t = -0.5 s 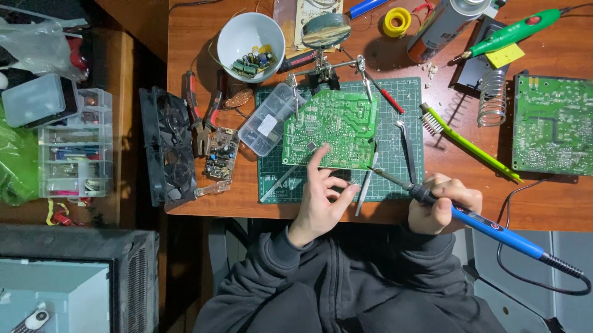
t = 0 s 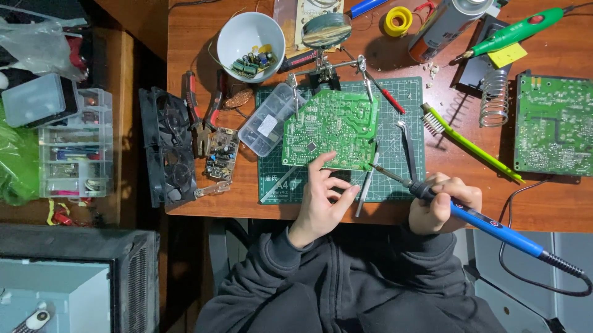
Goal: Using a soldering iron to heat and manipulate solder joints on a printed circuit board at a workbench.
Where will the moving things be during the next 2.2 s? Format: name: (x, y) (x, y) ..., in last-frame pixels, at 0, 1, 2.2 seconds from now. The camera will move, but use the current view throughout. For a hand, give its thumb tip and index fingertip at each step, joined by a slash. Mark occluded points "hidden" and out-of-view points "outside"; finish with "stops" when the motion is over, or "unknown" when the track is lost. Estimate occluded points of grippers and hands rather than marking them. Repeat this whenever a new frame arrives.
right hand: (444, 193)/(437, 193) (432, 184)/(428, 181) (431, 179)/(429, 178)

